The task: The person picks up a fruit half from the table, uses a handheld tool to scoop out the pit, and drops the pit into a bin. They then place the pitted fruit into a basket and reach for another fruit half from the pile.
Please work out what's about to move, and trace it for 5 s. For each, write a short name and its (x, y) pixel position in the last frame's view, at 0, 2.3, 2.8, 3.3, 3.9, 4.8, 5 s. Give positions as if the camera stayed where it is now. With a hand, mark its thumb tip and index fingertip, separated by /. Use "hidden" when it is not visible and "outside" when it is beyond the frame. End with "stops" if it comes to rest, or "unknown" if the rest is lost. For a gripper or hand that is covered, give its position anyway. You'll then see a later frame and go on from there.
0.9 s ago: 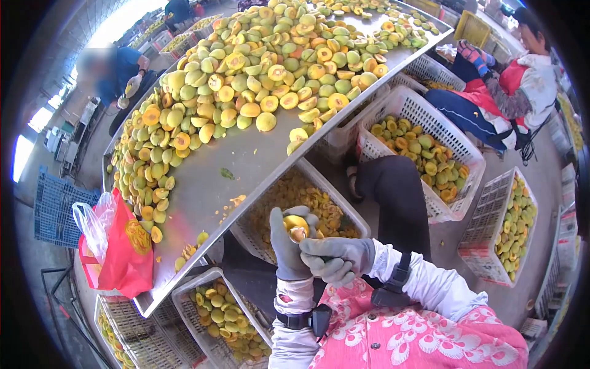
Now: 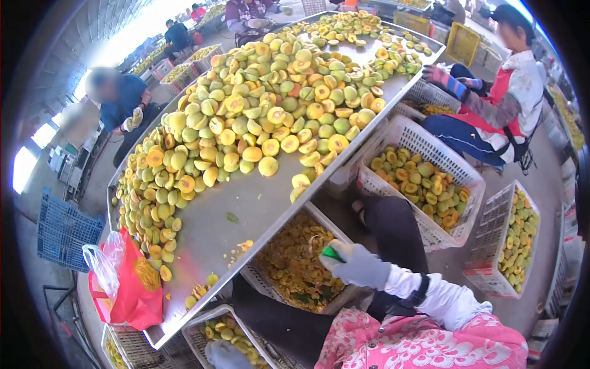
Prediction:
green-handled pitting tool: (328, 251) hidden hidden (352, 186) (351, 190) (320, 234) (304, 274)
yellow peach half: hidden hidden hidden hidden hidden (247, 236) (268, 264)

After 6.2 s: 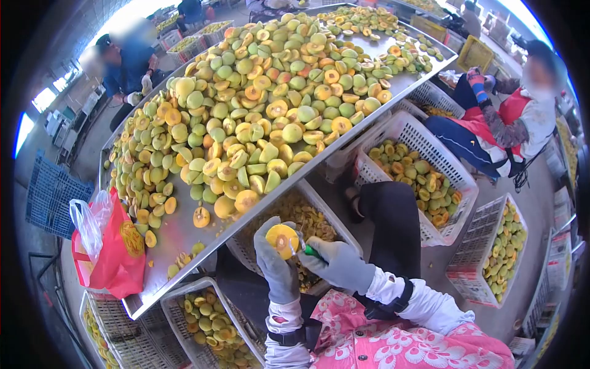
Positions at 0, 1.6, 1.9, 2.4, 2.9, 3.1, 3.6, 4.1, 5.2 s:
green-handled pitting tool: (309, 250) hidden (305, 262) (300, 273) (296, 276) (294, 285) (283, 287) (285, 264) (310, 277)
yellow peach half: (282, 241) (308, 239) (300, 246) (292, 258) (290, 262) (292, 268) (280, 273) (269, 267) hidden
small orange peach half: (201, 218) (201, 218) (201, 218) (201, 218) (201, 218) (201, 218) (201, 218) (201, 218) (278, 258)
left hand: (269, 239)/(273, 221) (297, 219)/(312, 228) (283, 225)/(305, 235) (272, 240)/(295, 242) (266, 245)/(290, 244) (269, 252)/(295, 250) (254, 258)/(288, 255) (248, 259)/(261, 253) (291, 262)/(276, 230)
right hand: (302, 255)/(307, 250) (305, 259)/(308, 282) (294, 264)/(301, 284) (293, 278)/(300, 299) (287, 281)/(298, 299) (291, 290)/(305, 309) (286, 290)/(299, 308) (292, 276)/(294, 265) (284, 244)/(283, 256)

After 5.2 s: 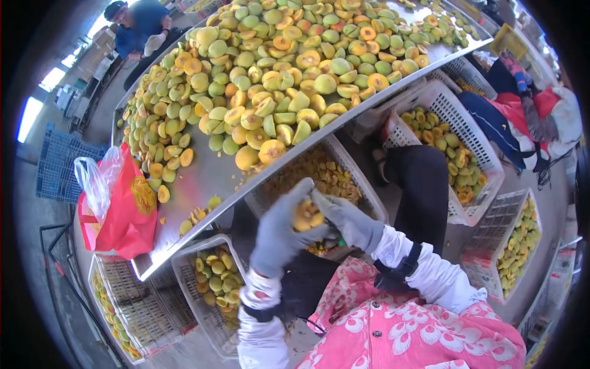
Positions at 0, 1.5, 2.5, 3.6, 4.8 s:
green-handled pitting tool: (339, 240) (317, 240) (324, 212) (336, 205) (315, 236)
small orange peach half: (307, 215) (306, 227) (294, 219) hidden hidden
large yellow-orange peach half: (247, 158) (247, 158) (247, 158) (242, 158) (298, 214)
left hand: (320, 221)/(307, 183) (282, 215)/(304, 208) (278, 209)/(290, 204) (248, 156)/(233, 152) (275, 211)/(292, 197)
right hand: (314, 200)/(312, 214) (309, 249)/(317, 264) (317, 223)/(323, 222) (332, 214)/(334, 213) (313, 242)/(318, 262)

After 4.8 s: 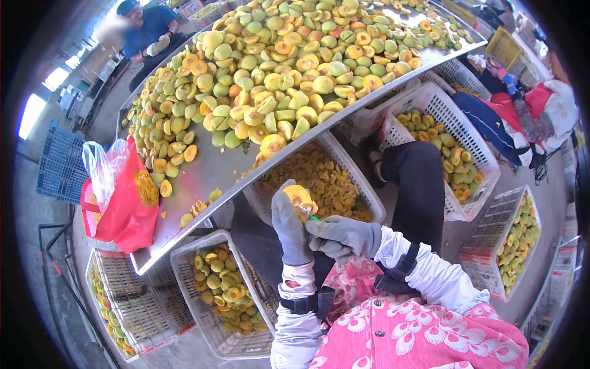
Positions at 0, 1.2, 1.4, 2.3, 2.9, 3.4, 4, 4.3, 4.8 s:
green-handled pitting tool: (313, 219) (311, 213) (318, 216) (312, 222) (316, 215) (320, 208) (316, 214) (338, 199) (343, 187)
large yellow-orange peach half: (297, 200) (293, 209) (293, 198) (303, 205) (312, 202) (303, 205) (301, 222) (207, 275) hidden
left hand: (274, 195)/(291, 185) (268, 197)/(284, 189) (280, 194)/(290, 179) (279, 197)/(296, 182) (287, 193)/(308, 185) (288, 208)/(288, 190) (284, 215)/(290, 209) (214, 263)/(209, 259) (276, 141)/(262, 144)
right hand: (310, 224)/(316, 246) (305, 216)/(312, 215) (309, 219)/(314, 229) (306, 227)/(310, 244) (320, 215)/(331, 239) (314, 206)/(311, 221) (324, 222)/(327, 213) (338, 204)/(344, 201) (339, 191)/(343, 190)

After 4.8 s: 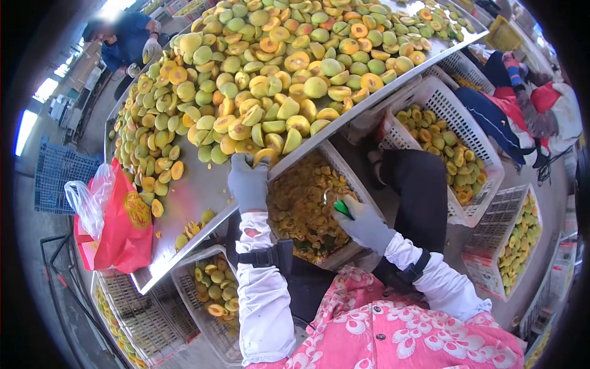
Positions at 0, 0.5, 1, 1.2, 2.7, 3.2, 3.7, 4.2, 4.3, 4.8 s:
green-handled pitting tool: (340, 207) (328, 219) (321, 246) (312, 259) (318, 258) (309, 223) (332, 224) (314, 224) (310, 230) (307, 256)
large yellow peach half: (265, 158) (300, 246) (291, 251) (289, 259) (283, 249) (284, 255) hidden hidden hidden hidden
yellow peach half: hidden (245, 154) (245, 154) (245, 154) (245, 154) (245, 154) (245, 154) (271, 185) (292, 209) (288, 251)
left hand: (265, 159)/(250, 162) (295, 240)/(278, 214) (258, 255)/(275, 224) (248, 262)/(276, 226) (263, 243)/(281, 231) (265, 250)/(271, 245) (244, 175)/(226, 173) (259, 181)/(258, 173) (279, 209)/(282, 193) (264, 256)/(281, 223)
right hand: (336, 213)/(341, 209) (320, 219)/(313, 227) (309, 255)/(311, 249) (304, 270)/(311, 253) (313, 253)/(322, 270) (315, 234)/(319, 226) (328, 232)/(335, 225) (310, 233)/(315, 223) (305, 241)/(310, 230) (298, 263)/(308, 250)

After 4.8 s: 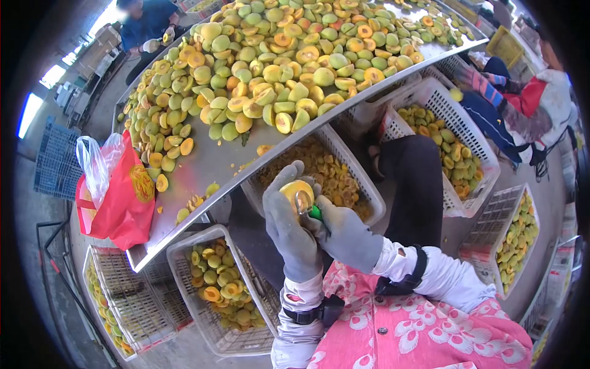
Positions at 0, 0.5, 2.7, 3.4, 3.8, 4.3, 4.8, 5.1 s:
green-handled pitting tool: (313, 212) (314, 216) (331, 192) (328, 192) (322, 214) (315, 221) (315, 227) (317, 214)
yellow-green peach half: (230, 131) (230, 131) (230, 131) (255, 148) (302, 200) (299, 208) (300, 215) (306, 208)
left hand: (275, 194)/(292, 172) (288, 195)/(297, 178) (215, 280)/(212, 277) (239, 143)/(254, 136) (276, 193)/(298, 179) (269, 210)/(292, 188) (273, 210)/(294, 197) (279, 201)/(296, 187)
right hand: (304, 217)/(314, 208) (305, 227)/(308, 218) (332, 195)/(339, 192) (323, 200)/(328, 204) (313, 221)/(322, 217) (306, 227)/(315, 223) (305, 230)/(313, 230) (306, 222)/(314, 217)

